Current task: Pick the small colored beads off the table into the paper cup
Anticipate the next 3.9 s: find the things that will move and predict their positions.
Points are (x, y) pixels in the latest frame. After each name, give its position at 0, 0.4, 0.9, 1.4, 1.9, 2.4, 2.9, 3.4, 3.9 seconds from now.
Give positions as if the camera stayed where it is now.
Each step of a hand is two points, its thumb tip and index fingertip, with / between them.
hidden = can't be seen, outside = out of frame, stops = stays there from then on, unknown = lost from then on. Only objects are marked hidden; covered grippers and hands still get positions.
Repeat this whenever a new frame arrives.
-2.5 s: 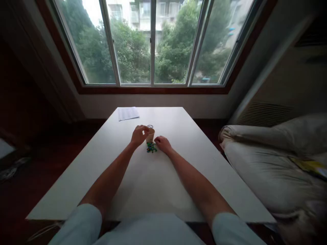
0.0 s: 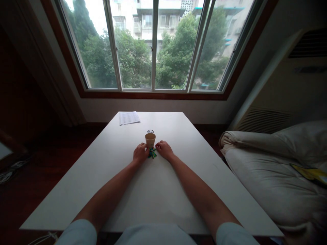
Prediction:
left hand: (148, 148)/(149, 149) (148, 150)/(149, 147) (150, 151)/(151, 149) (149, 151)/(150, 148) (149, 151)/(151, 149) (149, 151)/(152, 148) (149, 151)/(152, 149) (150, 150)/(152, 150) (158, 158)/(156, 151)

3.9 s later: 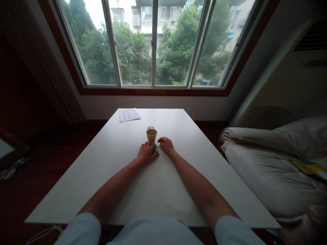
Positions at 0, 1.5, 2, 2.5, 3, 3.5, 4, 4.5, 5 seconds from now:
left hand: (158, 154)/(157, 147) (151, 154)/(153, 148) (147, 147)/(149, 146) (145, 146)/(146, 147) (148, 149)/(148, 148) (148, 150)/(149, 148) (147, 148)/(148, 149) (146, 145)/(147, 144) (146, 145)/(147, 145)

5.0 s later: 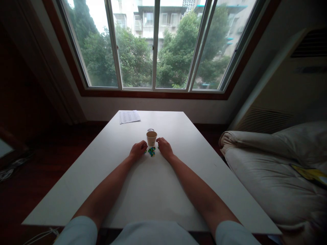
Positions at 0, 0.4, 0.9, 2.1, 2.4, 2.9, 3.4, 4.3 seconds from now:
left hand: (146, 147)/(147, 147) (145, 148)/(147, 147) (145, 147)/(148, 146) (146, 147)/(147, 146) (146, 147)/(148, 146) (146, 140)/(148, 138) (149, 138)/(150, 135) (148, 143)/(149, 133)
right hand: (161, 143)/(157, 142) (157, 145)/(154, 146) (158, 142)/(156, 139) (153, 146)/(152, 137) stops

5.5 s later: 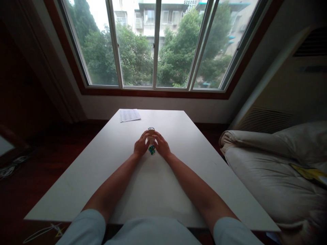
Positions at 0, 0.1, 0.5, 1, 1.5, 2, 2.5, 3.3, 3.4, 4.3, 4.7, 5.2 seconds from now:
left hand: (149, 141)/(150, 133) (149, 140)/(150, 134) (150, 138)/(151, 135) (150, 138)/(151, 138) (150, 139)/(152, 139) (150, 140)/(152, 139) (150, 139)/(152, 139) (150, 142)/(151, 139) (151, 142)/(152, 139) (147, 140)/(147, 133) (147, 141)/(147, 137) (145, 144)/(146, 144)
right hand: (156, 142)/(152, 136) (156, 141)/(153, 136) (156, 138)/(154, 136) (156, 138)/(154, 137) (156, 139)/(153, 138) (157, 139)/(154, 140) (156, 140)/(154, 139) (157, 141)/(154, 141) (156, 142)/(154, 141) (158, 141)/(157, 132) (160, 139)/(159, 133) (157, 145)/(159, 144)

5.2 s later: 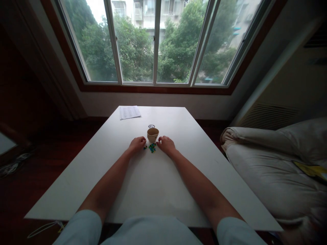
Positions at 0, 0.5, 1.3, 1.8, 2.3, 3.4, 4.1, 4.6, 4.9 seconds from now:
left hand: (145, 141)/(146, 142) (144, 149)/(146, 146) (146, 147)/(147, 147) (146, 146)/(147, 146) (145, 147)/(147, 147) (146, 146)/(148, 146) (147, 146)/(148, 146) (147, 144)/(151, 145) (148, 142)/(151, 141)
right hand: (158, 142)/(160, 141) (159, 141)/(158, 143) (160, 140)/(159, 141) (162, 137)/(160, 137) (162, 133)/(159, 133) (156, 139)/(152, 135) (165, 134)/(163, 132) (161, 139)/(160, 140) (161, 139)/(160, 140)

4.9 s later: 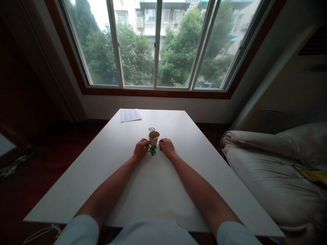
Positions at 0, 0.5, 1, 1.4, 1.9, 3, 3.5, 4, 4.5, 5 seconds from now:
left hand: (148, 145)/(151, 145) (149, 141)/(152, 141) (151, 141)/(152, 141) (153, 140)/(154, 139) (150, 137)/(152, 135) (151, 140)/(153, 139) (148, 140)/(151, 137) (147, 142)/(149, 133) (148, 140)/(150, 139) (149, 140)/(151, 138)

